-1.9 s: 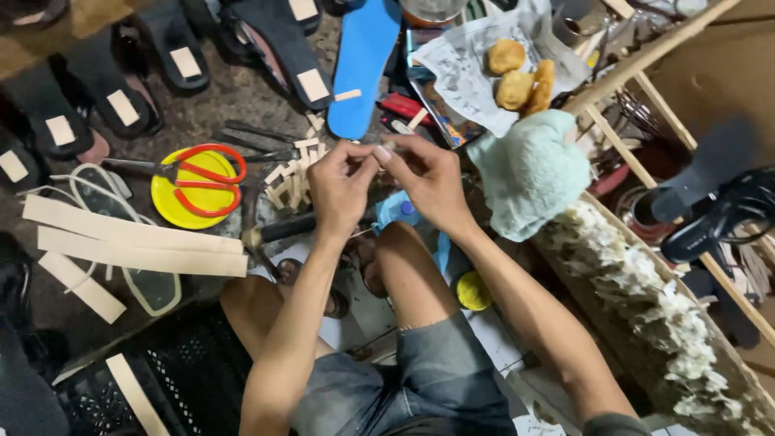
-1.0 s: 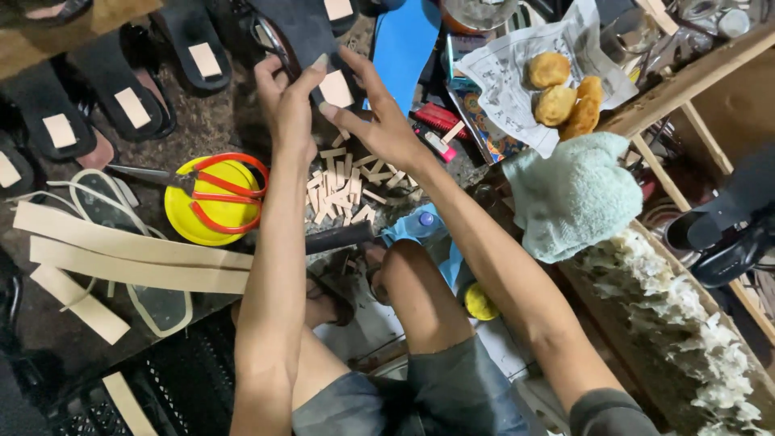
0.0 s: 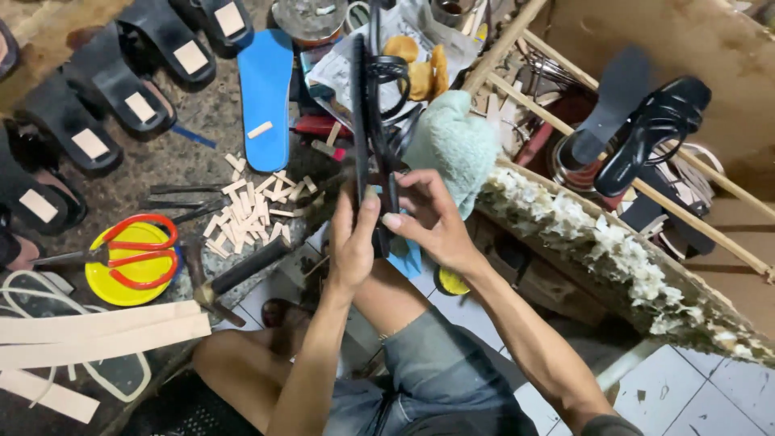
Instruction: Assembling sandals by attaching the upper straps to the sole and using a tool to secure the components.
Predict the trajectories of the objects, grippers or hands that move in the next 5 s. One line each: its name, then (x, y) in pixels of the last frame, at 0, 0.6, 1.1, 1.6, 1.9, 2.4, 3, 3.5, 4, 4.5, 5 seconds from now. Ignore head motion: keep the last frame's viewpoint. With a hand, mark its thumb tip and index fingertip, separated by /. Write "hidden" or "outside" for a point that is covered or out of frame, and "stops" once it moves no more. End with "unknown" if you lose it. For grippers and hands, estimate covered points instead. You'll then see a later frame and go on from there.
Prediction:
black rubber outsole: (360, 127) (647, 99) (618, 78) (599, 70) (589, 64) (593, 66) (596, 61) (609, 70) (587, 74) stops
black strappy sandal: (386, 109) (720, 133) (744, 169) (733, 162) (750, 152) stops
black rubber outsole: (612, 103) (612, 103) (612, 103) (612, 103) (612, 103) (624, 100) (622, 104) (637, 100) (622, 104) stops
black strappy sandal: (654, 133) (654, 133) (654, 133) (654, 133) (677, 123) (692, 123) (664, 131) (697, 123) (693, 123) (689, 122) (677, 123)
left hand: (375, 193)/(371, 169) (646, 147)/(616, 98) (577, 152)/(580, 88) (552, 145)/(561, 108) (545, 137)/(552, 103) (543, 139)/(554, 101) (539, 132)/(571, 118) (602, 166)/(648, 121) (574, 158)/(607, 153) (568, 158)/(606, 141) (568, 157)/(606, 140)
right hand: (390, 219)/(402, 183) (649, 184)/(690, 172) (664, 200)/(709, 191) (654, 196)/(695, 195) (624, 178)/(641, 154) (587, 158)/(605, 119) (689, 127)/(700, 97) (725, 113)/(751, 98) unknown

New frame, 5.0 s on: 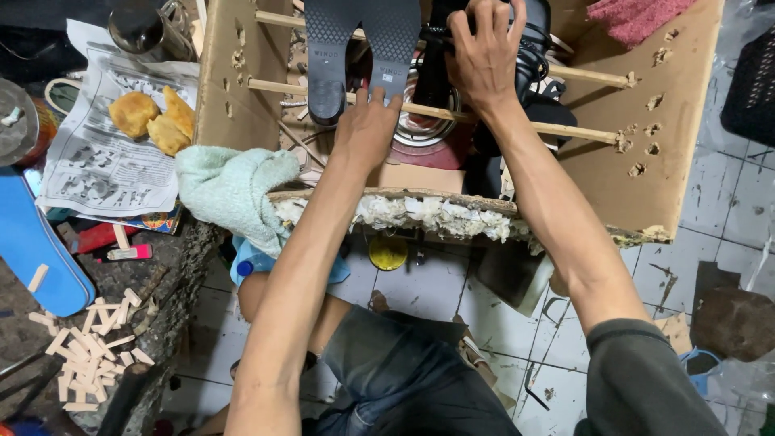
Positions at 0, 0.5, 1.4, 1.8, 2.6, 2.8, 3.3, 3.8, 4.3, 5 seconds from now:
black rubber outsole: (394, 46) (393, 46) (388, 28) (387, 44) (392, 28) (391, 28) (391, 28) (392, 30) (390, 37) (393, 40)
black strappy sandal: (438, 55) (438, 54) (444, 30) (426, 55) (433, 65) (432, 66) (433, 66) (433, 65) (429, 86) (437, 82)
left hand: (367, 134)/(396, 96) (367, 134)/(394, 104) (369, 132)/(394, 110) (373, 132)/(390, 117) (372, 134)/(387, 115) (371, 135)/(386, 118) (368, 132)/(391, 112) (375, 139)/(387, 113) (368, 132)/(397, 97) (369, 134)/(397, 96)
right hand: (470, 33)/(461, 23) (471, 35)/(463, 22) outside (441, 35)/(443, 45) (444, 45)/(439, 48) (445, 44)/(440, 48) (449, 39)/(439, 50) (451, 34)/(429, 56) (437, 70)/(430, 43) (445, 72)/(432, 38)

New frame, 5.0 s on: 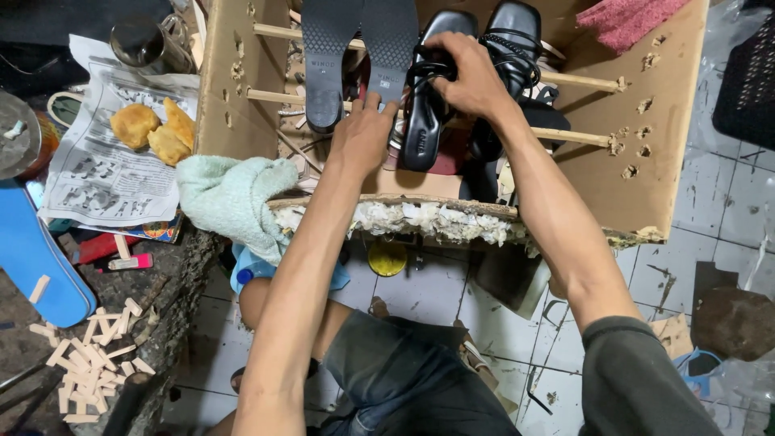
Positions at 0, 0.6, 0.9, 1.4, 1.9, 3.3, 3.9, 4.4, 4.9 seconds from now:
black strappy sandal: (432, 91) (448, 57) (448, 57) (448, 57) (430, 90) (432, 78) (435, 79) (435, 79) (425, 79)
left hand: (367, 142)/(394, 105) (333, 123)/(339, 93) (328, 118)/(327, 94) (326, 123)/(327, 97) (364, 160)/(387, 102) (376, 148)/(387, 102) stops
right hand: (440, 80)/(427, 48) (381, 140)/(372, 88) (376, 147)/(366, 107) (376, 146)/(365, 112) (433, 104)/(416, 54) (434, 67)/(430, 66) (437, 64)/(433, 66) (437, 63)/(434, 64) (456, 28)/(446, 14)

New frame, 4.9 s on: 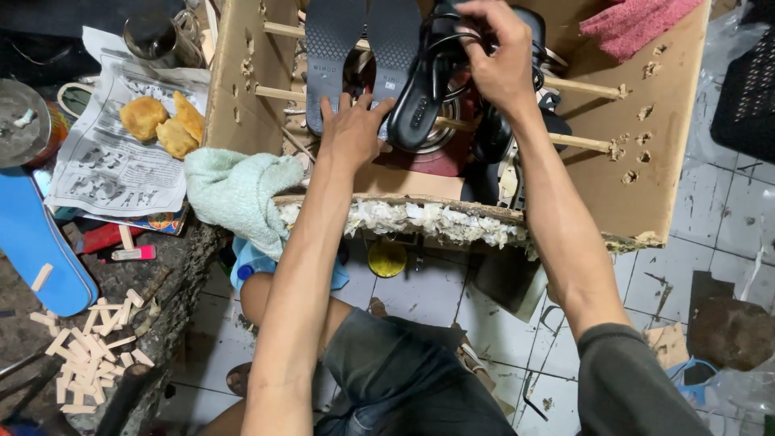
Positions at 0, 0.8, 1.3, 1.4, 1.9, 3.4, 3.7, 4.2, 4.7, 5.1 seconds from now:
black strappy sandal: (432, 79) (451, 54) (380, 170) (346, 281) outside outside outside outside outside outside
hammer with black handle: (120, 410) (120, 410) (120, 410) (120, 410) (120, 410) (285, 382) (283, 369) (284, 374) (299, 373) (305, 364)
left hand: (386, 149)/(393, 100) (397, 148)/(390, 86) (387, 190)/(381, 173) (343, 281)/(348, 276) (273, 433)/(262, 427) outside outside outside outside outside
right hand: (465, 30)/(455, 16) (491, 31)/outside (378, 96)/(367, 77) (320, 209)/(297, 186) (216, 415)/(206, 406) outside/(264, 409) (262, 429)/(280, 404) (259, 421)/(277, 413) (284, 418)/(285, 405) (284, 421)/(305, 413)

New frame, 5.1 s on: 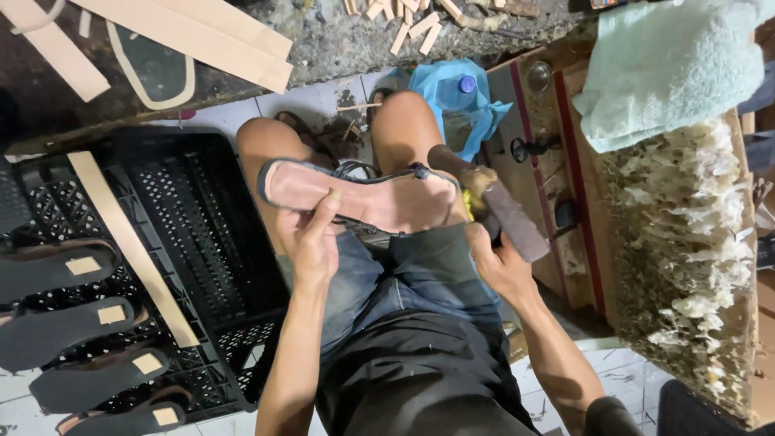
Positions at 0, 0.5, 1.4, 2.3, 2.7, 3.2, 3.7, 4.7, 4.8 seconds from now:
black strappy sandal: (361, 199) (362, 207) (366, 203) (394, 248) (401, 241) (395, 246) (390, 236) (352, 233) (355, 237)
hammer with black handle: (483, 203) (478, 198) (525, 198) (478, 206) (505, 195) (492, 222) (497, 237) (333, 62) (325, 58)
left hand: (334, 199)/(309, 184) (330, 214)/(312, 206) (335, 221)/(317, 214) (403, 231)/(390, 228) (400, 230)/(384, 233) (393, 233)/(377, 238) (386, 222)/(373, 230) (336, 225)/(329, 237) (340, 230)/(332, 243)
right hand: (469, 223)/(472, 236) (468, 210)/(470, 193) (495, 214)/(488, 233) (480, 231)/(486, 241) (497, 214)/(497, 247) (480, 242)/(481, 265) (483, 254)/(473, 281) (353, 81)/(358, 49) (342, 74)/(346, 38)

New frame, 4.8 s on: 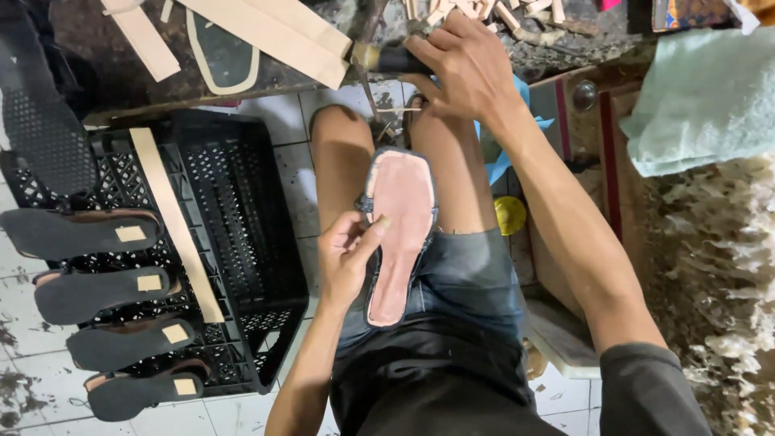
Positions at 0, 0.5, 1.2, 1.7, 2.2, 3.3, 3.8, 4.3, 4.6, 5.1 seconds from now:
black strappy sandal: (397, 233) (420, 239) (425, 210) (433, 208) (426, 216) (430, 203) (430, 204) (427, 205) (438, 189) (443, 178)
hammer with black handle: (390, 58) (409, 52) stops
small beige strip: hidden hidden hidden hidden (475, 129) (410, 212) (411, 210) (408, 207) (415, 189) (420, 180)
left hand: (384, 224)/(374, 235) (419, 232)/(405, 234) (399, 243)/(387, 192) (421, 221)/(407, 183) (390, 230)/(361, 203) (391, 226)/(374, 197) (394, 208)/(387, 196) (395, 203)/(376, 194) (404, 192)/(387, 184) (408, 181)/(392, 172)
right hand: (402, 75)/(412, 40) (431, 52)/(439, 25) outside outside (481, 109)/(488, 105) (421, 209)/(419, 205) (422, 209)/(420, 204) (422, 211)/(438, 198) (453, 32)/(456, 38) outside/(463, 2)

